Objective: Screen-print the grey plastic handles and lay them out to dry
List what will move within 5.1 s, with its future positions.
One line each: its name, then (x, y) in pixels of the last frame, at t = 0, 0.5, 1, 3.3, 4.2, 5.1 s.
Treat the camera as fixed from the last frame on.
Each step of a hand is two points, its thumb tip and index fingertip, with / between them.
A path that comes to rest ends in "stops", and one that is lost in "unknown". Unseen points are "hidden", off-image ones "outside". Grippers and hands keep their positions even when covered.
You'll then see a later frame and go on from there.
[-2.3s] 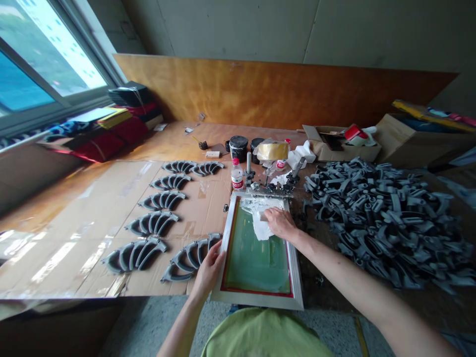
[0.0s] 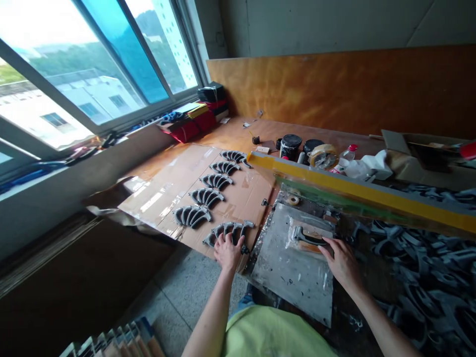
screen-printing frame with green mesh: (350, 196) (350, 196) (350, 196) (350, 196) (301, 238) (287, 253)
small ink-covered squeegee: (324, 192) (324, 192) (324, 192) (324, 192) (324, 192) (316, 240)
bunch of grey plastic handles: (229, 232) (230, 229) (231, 228) (255, 176) stops
grey plastic handle: (311, 238) (313, 239) (312, 240) (240, 235) stops
left hand: (241, 237)/(231, 234) (242, 237)/(234, 235) (240, 239)/(233, 235) (240, 225)/(233, 237) (252, 200)/(257, 209) (255, 237)/(256, 232)
right hand: (321, 247)/(322, 239) (321, 248)/(322, 239) (321, 248)/(322, 240) (347, 266)/(343, 259) (347, 232)/(341, 219) (319, 244)/(312, 245)

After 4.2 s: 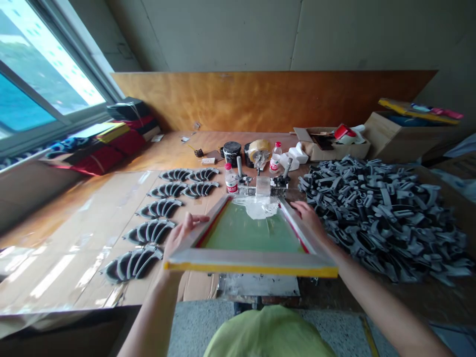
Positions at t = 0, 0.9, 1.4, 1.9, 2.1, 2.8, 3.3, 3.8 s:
screen-printing frame with green mesh: (252, 232) (253, 251) (253, 252) (260, 207) (259, 185) (246, 184) (252, 182) (253, 246)
small ink-covered squeegee: (263, 187) (266, 228) (262, 219) (260, 185) stops
grey plastic handle: hidden hidden hidden (268, 228) (268, 228) (188, 264) (194, 263) (194, 263)
grey plastic handle: hidden hidden hidden hidden hidden (304, 230) (263, 230) hidden
left hand: (195, 216)/(207, 222) (218, 250)/(220, 245) (218, 250)/(218, 245) (195, 197)/(207, 196) (197, 190)/(209, 191) (195, 258)/(191, 277) (194, 195)/(201, 203) (199, 225)/(210, 226)
right hand: (289, 211)/(283, 202) (274, 230)/(269, 233) (265, 222)/(260, 221) (283, 209)/(282, 204) (272, 231)/(269, 225) (302, 231)/(305, 227) (267, 232)/(261, 230) (289, 209)/(283, 199)

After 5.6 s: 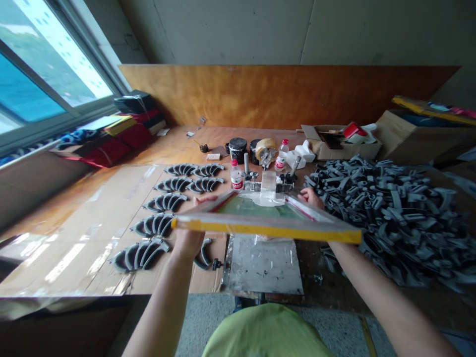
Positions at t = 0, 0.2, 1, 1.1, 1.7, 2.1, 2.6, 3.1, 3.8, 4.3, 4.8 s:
screen-printing frame with green mesh: (266, 215) (264, 183) (251, 181) (251, 181) (263, 186) (260, 214) (257, 249) (258, 250) (267, 196) (265, 182) (265, 182)
small ink-covered squeegee: (269, 181) (269, 181) (269, 181) (269, 181) (269, 181) (269, 181) (265, 225) (268, 233) (268, 177) stops
grey plastic handle: hidden (272, 226) (183, 266) (188, 262) stops
grey plastic handle: hidden hidden (327, 250) (321, 234) (269, 227) hidden hidden hidden (273, 227) (240, 250) (244, 247)
left hand: (200, 201)/(214, 202) (205, 184)/(216, 186) (186, 264)/(189, 281) (191, 261)/(189, 279) (202, 182)/(214, 194) unknown
right hand: (296, 196)/(296, 192) (277, 228)/(277, 218) (331, 243)/(322, 244) (323, 237)/(317, 236) (274, 233)/(265, 228) (287, 201)/(283, 195) (275, 226)/(269, 229) (274, 230)/(267, 234) (289, 208)/(289, 206) (249, 259)/(252, 258) (285, 255)/(281, 246)

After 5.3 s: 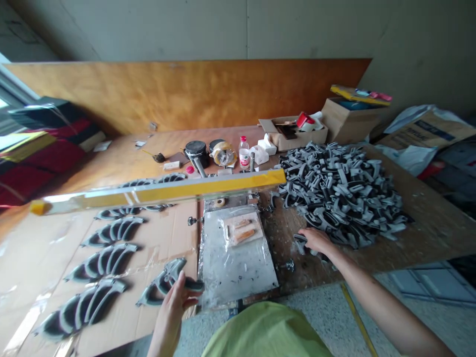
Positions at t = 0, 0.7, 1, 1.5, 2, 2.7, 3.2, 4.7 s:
grey plastic handle: (186, 281) (212, 262) (223, 254) (241, 242) (256, 250) (262, 265) stops
white tissue: hidden (256, 172) (259, 170) (273, 218) (274, 237) (262, 238) (270, 246) (261, 241)
right hand: (310, 243)/(298, 236) (257, 176)/(260, 174) (260, 172)/(264, 176) (281, 213)/(286, 215) (270, 233)/(268, 225) (262, 242)/(263, 238) (264, 249)/(271, 246) (266, 242)/(271, 249)

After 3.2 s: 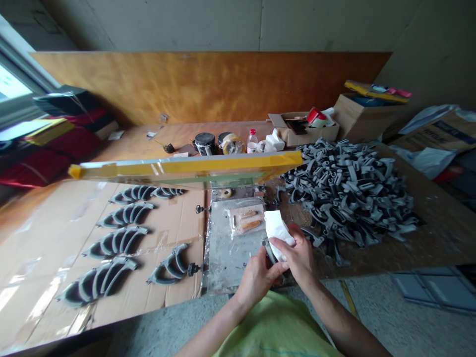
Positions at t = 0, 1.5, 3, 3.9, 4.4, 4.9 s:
screen-printing frame with green mesh: (208, 172) (208, 172) (208, 172) (208, 172) (208, 172) (217, 232)
grey plastic handle: (269, 254) (270, 252) (275, 236) (274, 213) (243, 220) hidden
white tissue: (277, 233) (267, 229) (259, 172) stops
left hand: (287, 263)/(277, 262) (288, 265)/(279, 259) (282, 233)/(278, 236) (265, 232)/(262, 229) (170, 234)/(172, 228) (148, 227)/(172, 228)
right hand: (271, 236)/(277, 234) (274, 229)/(279, 236) (277, 177)/(276, 172) (275, 217)/(271, 211) (241, 225)/(235, 217) (262, 202)/(258, 200)

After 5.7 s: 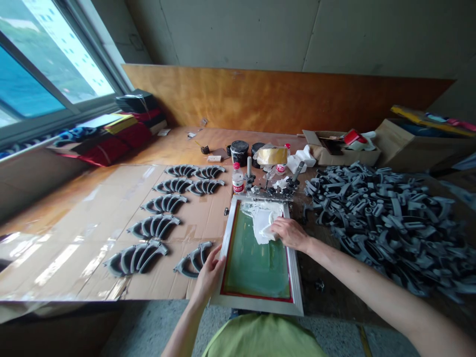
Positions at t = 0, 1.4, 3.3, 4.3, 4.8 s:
screen-printing frame with green mesh: (260, 254) (279, 189) (268, 257) (257, 255) (258, 259)
small ink-covered squeegee: (270, 229) hidden (266, 193) (269, 236) (270, 235)
grey plastic handle: hidden (272, 229) hidden (178, 274) (178, 274)
left hand: (226, 255)/(222, 248) (219, 200)/(229, 202) (211, 233)/(219, 232) (224, 253)/(224, 247) (224, 252)/(224, 247)
right hand: (279, 231)/(274, 235) (275, 235)/(275, 229) (298, 213)/(293, 208) (281, 237)/(274, 241) (276, 236)/(270, 240)

